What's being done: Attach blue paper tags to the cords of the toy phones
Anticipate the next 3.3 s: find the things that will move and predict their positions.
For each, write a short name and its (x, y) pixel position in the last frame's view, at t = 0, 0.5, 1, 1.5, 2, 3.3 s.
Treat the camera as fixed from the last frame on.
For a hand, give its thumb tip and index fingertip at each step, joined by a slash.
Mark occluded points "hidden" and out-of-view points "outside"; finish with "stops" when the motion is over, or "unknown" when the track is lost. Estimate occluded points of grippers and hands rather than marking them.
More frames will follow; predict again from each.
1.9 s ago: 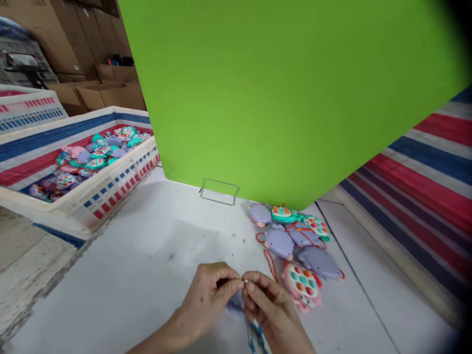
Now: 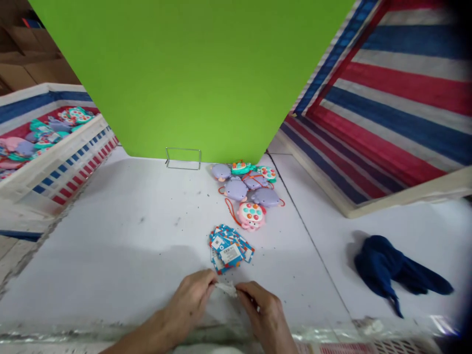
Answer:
bundle of clear plastic fasteners: (226, 288) (216, 286) (193, 275) hidden hidden hidden
left hand: (215, 285)/(220, 291) (214, 291)/(214, 302) (240, 280)/(243, 298) (238, 266)/(242, 266) (227, 261)/(237, 242) (230, 260)/(227, 270)
right hand: (240, 291)/(233, 292) (298, 285)/(298, 289) (256, 280)/(245, 276) (269, 273)/(261, 270) unknown

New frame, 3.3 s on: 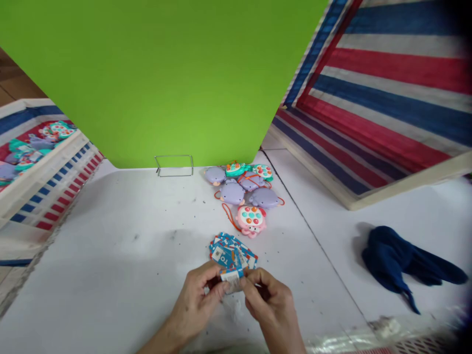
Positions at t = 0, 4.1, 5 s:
pink toy phone: (251, 219) (167, 279) (168, 275)
blue paper tag: (232, 280) hidden (169, 317)
left hand: (230, 282)/(228, 293) (152, 264)/(158, 268) (153, 278)/(157, 282)

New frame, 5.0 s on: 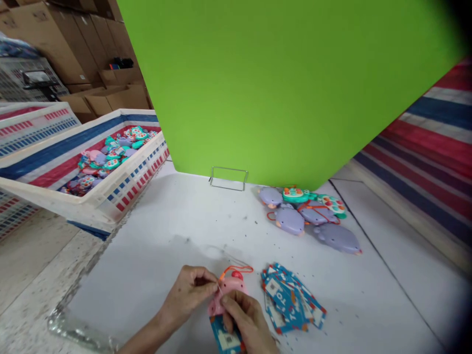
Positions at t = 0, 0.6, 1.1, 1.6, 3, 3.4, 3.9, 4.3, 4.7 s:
pink toy phone: (229, 288) (235, 283) (238, 300) (232, 297) (240, 305) (238, 302) hidden hidden hidden
blue paper tag: (226, 334) (225, 321) (233, 307) (224, 281) (244, 300) (240, 300) hidden hidden hidden
bundle of clear plastic fasteners: hidden hidden hidden hidden hidden hidden hidden (267, 336) (283, 342)
left hand: (220, 287)/(221, 292) (223, 282)/(221, 298) (218, 274)/(216, 289) (217, 273)/(217, 284) (255, 279)/(258, 295) (249, 279)/(250, 296) (217, 260)/(222, 272) unknown
right hand: (221, 292)/(226, 319) (227, 289)/(225, 302) (252, 314)/(249, 330) unknown

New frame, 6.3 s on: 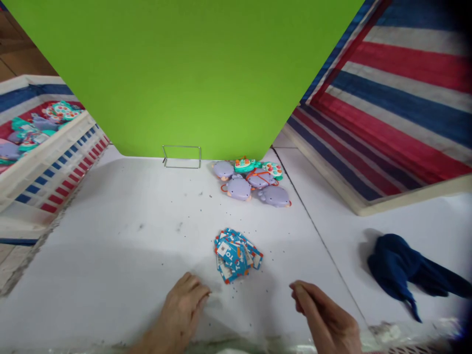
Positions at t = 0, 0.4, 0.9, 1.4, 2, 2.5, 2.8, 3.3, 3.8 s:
blue paper tag: (226, 254) (226, 254) (226, 254) (229, 252) (222, 241) (224, 242) (220, 246) (222, 253) (219, 254)
bundle of clear plastic fasteners: (213, 295) (203, 272) (203, 272) (203, 272) (203, 272) hidden hidden hidden hidden

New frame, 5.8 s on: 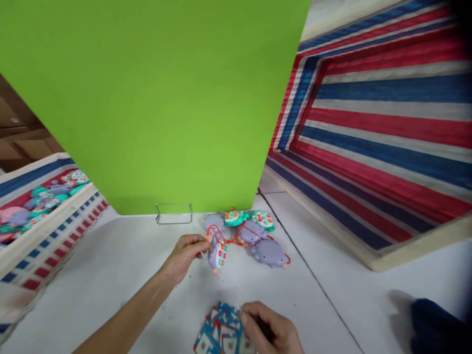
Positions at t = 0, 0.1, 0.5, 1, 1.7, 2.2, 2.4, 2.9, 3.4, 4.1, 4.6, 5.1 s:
purple toy phone: (218, 255) (207, 261) (169, 336) (188, 331) (190, 309) (197, 315) (197, 312) (197, 316) (201, 316) (197, 315) (180, 326) hidden
left hand: (211, 244)/(211, 251) (200, 254)/(201, 261) (168, 321)/(169, 339) (190, 325)/(189, 346) (200, 322)/(197, 346) (212, 341)/outside (213, 331)/(216, 350) (214, 337)/(215, 346) (213, 330)/(209, 335) (208, 349)/outside (158, 320)/(163, 326) unknown

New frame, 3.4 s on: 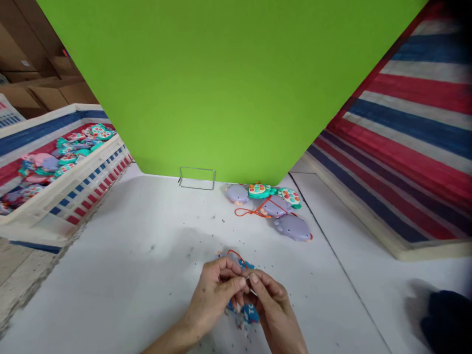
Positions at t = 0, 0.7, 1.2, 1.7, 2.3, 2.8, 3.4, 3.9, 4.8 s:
purple toy phone: (232, 265) (227, 264) (210, 270) hidden hidden hidden hidden hidden hidden
bundle of clear plastic fasteners: hidden hidden hidden (219, 317) (235, 327) (230, 331) (217, 342) hidden hidden
left hand: (248, 278)/(243, 281) (243, 291)/(242, 296) (199, 263)/(200, 268) unknown
right hand: (250, 275)/(246, 295) (242, 288)/(245, 305) unknown

